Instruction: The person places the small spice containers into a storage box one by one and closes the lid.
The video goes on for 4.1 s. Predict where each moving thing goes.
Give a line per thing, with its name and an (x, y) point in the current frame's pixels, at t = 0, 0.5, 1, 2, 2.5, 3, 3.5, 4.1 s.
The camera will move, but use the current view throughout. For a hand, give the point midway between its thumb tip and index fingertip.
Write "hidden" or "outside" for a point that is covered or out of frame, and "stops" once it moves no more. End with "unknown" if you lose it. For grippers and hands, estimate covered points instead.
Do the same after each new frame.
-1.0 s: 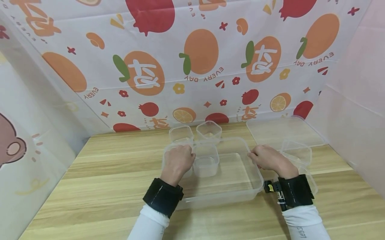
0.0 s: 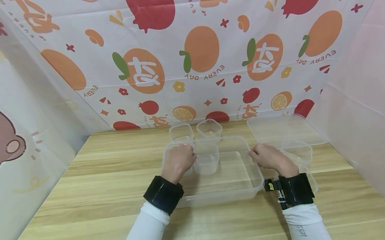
left hand: (180, 158) (181, 158) (180, 152) (172, 139) (165, 135) (165, 135) (163, 136) (162, 132)

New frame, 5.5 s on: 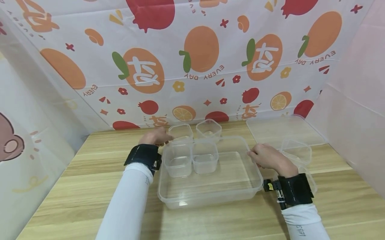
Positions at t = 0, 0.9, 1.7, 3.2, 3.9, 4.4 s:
small clear plastic container: (181, 134) (176, 130) (182, 125) (197, 125) (205, 124) (210, 127)
left hand: (160, 143) (157, 133) (159, 124) (174, 122) (180, 124) (182, 127)

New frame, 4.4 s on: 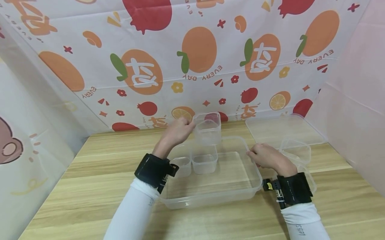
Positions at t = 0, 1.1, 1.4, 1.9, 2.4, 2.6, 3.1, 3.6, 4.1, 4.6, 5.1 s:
small clear plastic container: (208, 128) (217, 131) (218, 132) (220, 134) (224, 137) (224, 138) (228, 141) (229, 144) (230, 147) (231, 149) (231, 151)
left hand: (181, 128) (192, 136) (193, 136) (195, 139) (198, 141) (199, 143) (203, 144) (206, 145) (206, 146) (206, 148) (207, 150)

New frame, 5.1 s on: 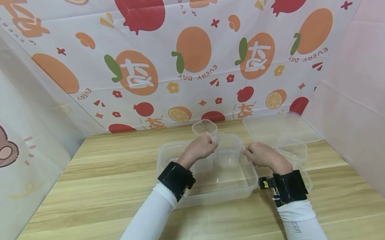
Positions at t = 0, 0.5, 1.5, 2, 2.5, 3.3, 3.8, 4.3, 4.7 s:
left hand: (203, 150) (205, 153) (210, 159) (211, 159) (210, 156) (195, 151) (186, 151) (179, 152) (175, 152)

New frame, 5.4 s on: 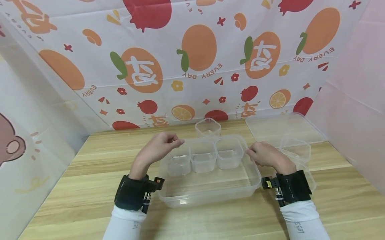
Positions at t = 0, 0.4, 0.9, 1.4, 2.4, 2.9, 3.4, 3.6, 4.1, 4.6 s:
left hand: (170, 146) (164, 146) (157, 147) (153, 149) (148, 157) (151, 159) stops
right hand: (239, 157) (239, 157) (239, 157) (240, 157) (239, 158) (239, 159) (239, 158) (240, 159) (246, 152) (263, 150)

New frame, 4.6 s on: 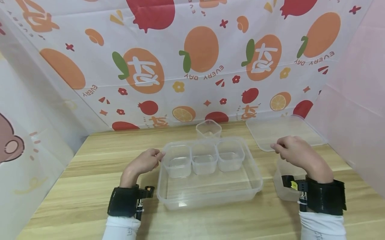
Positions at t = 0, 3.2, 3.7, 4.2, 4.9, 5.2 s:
small clear plastic container: (289, 183) hidden hidden (281, 163) (275, 158) (273, 156)

